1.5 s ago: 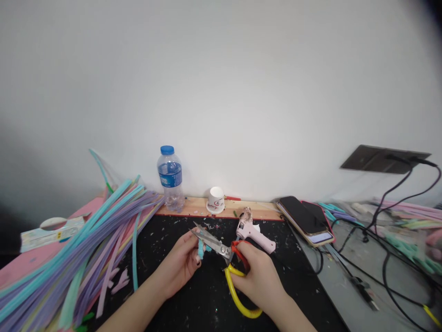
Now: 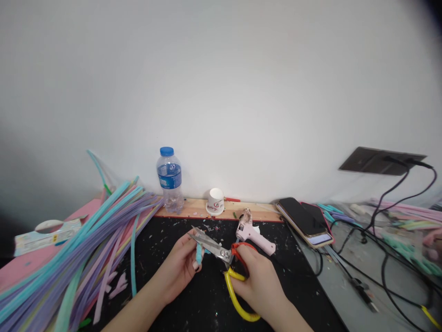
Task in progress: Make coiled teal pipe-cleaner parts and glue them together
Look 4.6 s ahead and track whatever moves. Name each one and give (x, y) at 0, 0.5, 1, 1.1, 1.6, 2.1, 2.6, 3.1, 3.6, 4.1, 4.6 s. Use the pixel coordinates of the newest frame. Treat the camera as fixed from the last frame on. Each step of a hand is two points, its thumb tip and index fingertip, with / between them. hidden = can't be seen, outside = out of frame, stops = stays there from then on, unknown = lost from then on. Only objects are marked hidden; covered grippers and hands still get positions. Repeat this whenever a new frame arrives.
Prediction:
scissors with red and yellow handles: (229, 262) (231, 262) (229, 263) (230, 263) (230, 260) (235, 253) (229, 260) (229, 259) (229, 260) (234, 257) (233, 257)
longer teal pipe-cleaner coil: (199, 252) (200, 251) (198, 248) (198, 247) (197, 243) (199, 239) (195, 242) (196, 241) (196, 240) (195, 232) (199, 238)
left hand: (204, 234)/(203, 235) (204, 233)/(203, 236) (205, 234)/(201, 242) (205, 235)/(202, 244) (206, 235)/(201, 248) (205, 235)/(200, 247) (204, 235)/(195, 251) (202, 235)/(193, 252) (202, 234)/(196, 249) (197, 228)/(196, 238) (203, 235)/(201, 247)
right hand: (235, 272)/(236, 264) (235, 272)/(234, 262) (235, 271)/(233, 264) (236, 271)/(233, 262) (237, 268)/(235, 263) (237, 265)/(238, 251) (235, 269)/(233, 257) (235, 269)/(233, 259) (234, 270)/(231, 259) (235, 266)/(234, 263) (236, 266)/(237, 268)

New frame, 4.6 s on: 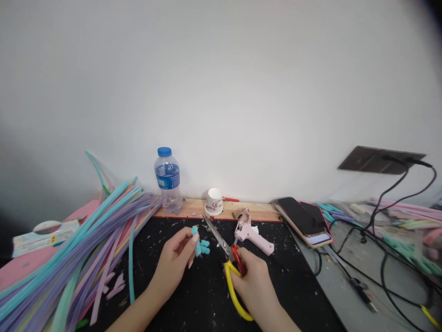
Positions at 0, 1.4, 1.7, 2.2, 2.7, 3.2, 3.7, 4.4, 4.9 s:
scissors with red and yellow handles: (231, 257) (204, 278) stops
longer teal pipe-cleaner coil: (196, 239) (214, 262) (227, 261) (209, 237) (201, 232) (210, 249) stops
short teal pipe-cleaner coil: (204, 243) (204, 243) (204, 243) (204, 243) (204, 243) (204, 243) (204, 243) (206, 232) (209, 231)
short teal pipe-cleaner coil: (204, 251) (204, 251) (204, 251) (204, 251) (204, 251) (204, 251) (206, 245) (208, 239) (210, 239)
left hand: (199, 235)/(198, 247) (219, 257)/(216, 260) (220, 256)/(221, 250) (209, 245)/(204, 240) (193, 230)/(195, 230) (203, 241)/(207, 240) (202, 247)/(205, 248) (202, 247)/(205, 249) (202, 245)/(206, 243)
right hand: (233, 266)/(234, 268) (224, 281)/(218, 278) (235, 261)/(228, 257) (243, 248)/(236, 235) (208, 246)/(200, 241) (234, 218)/(227, 218) unknown

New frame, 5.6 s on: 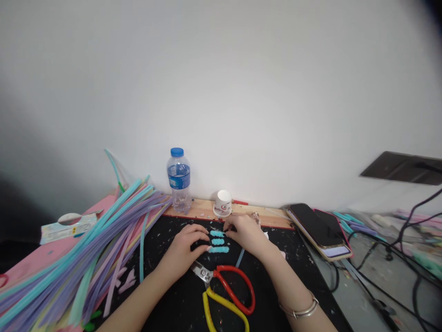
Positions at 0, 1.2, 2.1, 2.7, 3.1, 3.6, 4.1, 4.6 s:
pink hot glue gun: (262, 236) (262, 236) (262, 236) (262, 236) (262, 236) (262, 236) (261, 236) (274, 237)
longer teal pipe-cleaner coil: (219, 250) (219, 250) (219, 250) (221, 251) (217, 248) (218, 227) (223, 235) (222, 237)
long teal pipe cleaner: (142, 250) (142, 250) (205, 263) (267, 276) (317, 277) (315, 272) (312, 266) (312, 266)
left hand: (208, 246)/(211, 244) (200, 231)/(202, 231) unknown
right hand: (231, 232)/(226, 233) (232, 224)/(233, 231) (234, 220)/(231, 224) (244, 223)/(239, 245) (285, 227)/(281, 231) (279, 238)/(278, 225) (271, 249)/(269, 229) (268, 245)/(264, 235)

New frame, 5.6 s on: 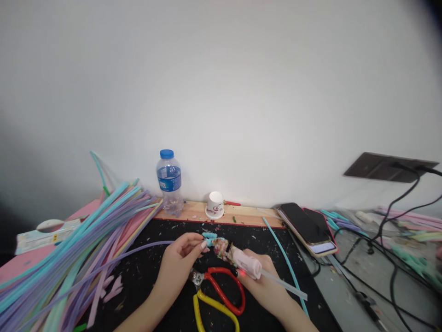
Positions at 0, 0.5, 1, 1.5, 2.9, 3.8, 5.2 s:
pink hot glue gun: (240, 259) (240, 259) (239, 259) (246, 238) (247, 245) stops
longer teal pipe-cleaner coil: (211, 243) (210, 243) (212, 240) (204, 230) (218, 241) (220, 244) (225, 252)
long teal pipe cleaner: (287, 259) (287, 259) (287, 259) (287, 259) (246, 296) (249, 302) (258, 315)
left hand: (206, 243)/(204, 240) (207, 243)/(204, 240) (205, 242)/(202, 239) (195, 233)/(192, 231) (211, 251)/(208, 250) (213, 253)/(210, 253) (218, 261)/(212, 262)
right hand: (240, 271)/(244, 277) (239, 270)/(244, 277) (239, 270)/(244, 278) (253, 251)/(249, 234) (235, 260)/(234, 274) (232, 265)/(233, 282) (228, 264)/(234, 274)

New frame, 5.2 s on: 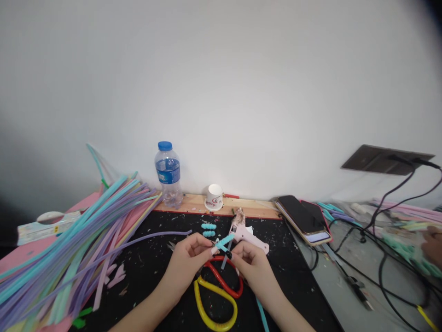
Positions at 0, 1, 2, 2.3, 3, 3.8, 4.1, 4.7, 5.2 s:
longer teal pipe-cleaner coil: (224, 242) (228, 249) (230, 250) (229, 251) (226, 253) (223, 278) (214, 330) hidden hidden
long teal pipe cleaner: (256, 295) (258, 301) (258, 300) (258, 301) (257, 298) (264, 309) (245, 281) (241, 293) (239, 281)
left hand: (218, 249)/(212, 250) (221, 255)/(214, 255) (222, 256)/(222, 251) (221, 255)/(227, 258) (222, 253)/(222, 263) (219, 277)/(219, 283) (219, 326)/outside outside outside
right hand: (227, 252)/(233, 262) (226, 255)/(233, 265) (229, 256)/(231, 255) (229, 259)/(230, 258) (225, 260)/(230, 256) (225, 284)/(226, 285) (231, 290)/(230, 296) (224, 303)/(227, 311) (221, 290)/(225, 298)

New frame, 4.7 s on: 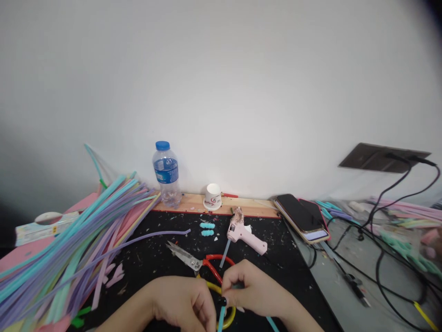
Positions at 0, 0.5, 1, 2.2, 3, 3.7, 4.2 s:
longer teal pipe-cleaner coil: hidden hidden (224, 267) (216, 249) (225, 287) (216, 245) (216, 252)
long teal pipe cleaner: (238, 290) (237, 279) (244, 270) (226, 260) (229, 263) (224, 257) (224, 261)
left hand: outside outside (225, 271)/(219, 276) (213, 251)/(208, 260) (222, 287)/(216, 291) (215, 246)/(211, 255) (213, 252)/(207, 261)
right hand: (222, 300)/(225, 309) (219, 288)/(223, 296) (232, 268)/(232, 275) (232, 260)/(229, 268) (233, 261)/(231, 268) (233, 263)/(222, 262) (231, 261)/(220, 263)

